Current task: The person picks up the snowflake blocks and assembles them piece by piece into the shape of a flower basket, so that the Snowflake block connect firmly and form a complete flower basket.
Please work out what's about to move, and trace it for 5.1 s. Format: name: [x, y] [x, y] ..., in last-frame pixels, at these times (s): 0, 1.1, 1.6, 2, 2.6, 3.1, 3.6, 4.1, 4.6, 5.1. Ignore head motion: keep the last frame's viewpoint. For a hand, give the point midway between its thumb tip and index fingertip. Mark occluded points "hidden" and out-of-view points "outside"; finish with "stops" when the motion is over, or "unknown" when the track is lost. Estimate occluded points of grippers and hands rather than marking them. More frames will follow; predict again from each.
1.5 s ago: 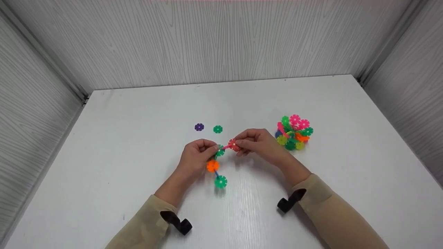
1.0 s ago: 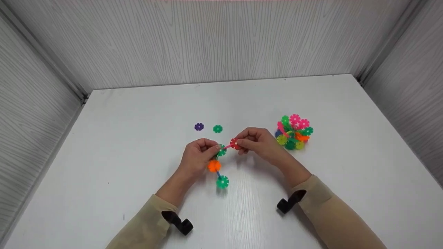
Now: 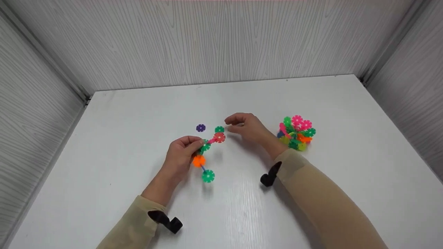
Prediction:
multicolored snowflake block chain: [204, 151] [217, 154] [226, 160] [224, 161] [223, 163] [221, 166] [221, 168] [221, 167] [200, 156] [170, 156]
green snowflake block: [219, 129] [244, 142] [241, 150] [242, 147] [241, 147] [238, 149] [239, 151] [236, 150] [217, 139] [187, 136]
left hand: [201, 137] [214, 141] [226, 145] [224, 145] [225, 145] [224, 148] [224, 149] [223, 150] [202, 140] [171, 139]
right hand: [224, 122] [243, 139] [238, 144] [240, 142] [238, 143] [237, 146] [235, 147] [234, 147] [228, 130] [200, 125]

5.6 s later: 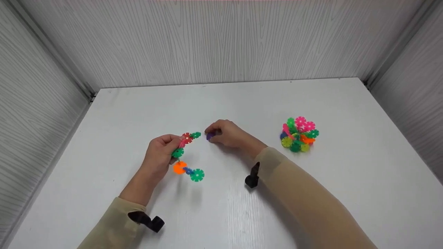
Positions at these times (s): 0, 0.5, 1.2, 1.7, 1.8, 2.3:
multicolored snowflake block chain: [179, 153] [209, 156] [223, 162] [224, 163] [224, 163] [228, 144]
green snowflake block: [196, 135] [229, 139] [243, 148] [242, 149] [243, 148] [251, 137]
purple snowflake block: [210, 136] [243, 140] [252, 147] [250, 150] [250, 149] [257, 142]
left hand: [180, 136] [212, 139] [227, 145] [229, 145] [229, 145] [225, 134]
right hand: [205, 134] [236, 139] [248, 141] [246, 144] [246, 144] [252, 135]

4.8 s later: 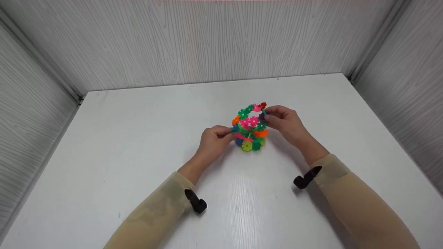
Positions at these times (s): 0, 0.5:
multicolored snowflake block chain: [245, 112] [229, 110]
purple snowflake block: [262, 117] [251, 109]
left hand: [234, 129] [222, 130]

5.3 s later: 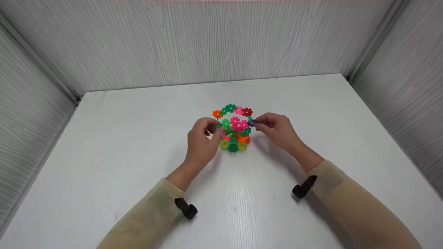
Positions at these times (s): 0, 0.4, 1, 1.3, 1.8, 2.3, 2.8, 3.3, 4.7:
green snowflake block: [250, 118] [251, 119] [246, 123] [245, 125] [243, 125] stops
purple snowflake block: [253, 122] [253, 124] [249, 127] [247, 129] [244, 130] [245, 131] [242, 130] stops
snowflake block basket body: [235, 135] [235, 130] [232, 129] [231, 128] [230, 127] stops
left hand: [221, 123] [245, 137] [241, 137] [240, 135] [239, 132] stops
right hand: [251, 121] [252, 122] [249, 126] [247, 128] [244, 129] [243, 130] [241, 130] stops

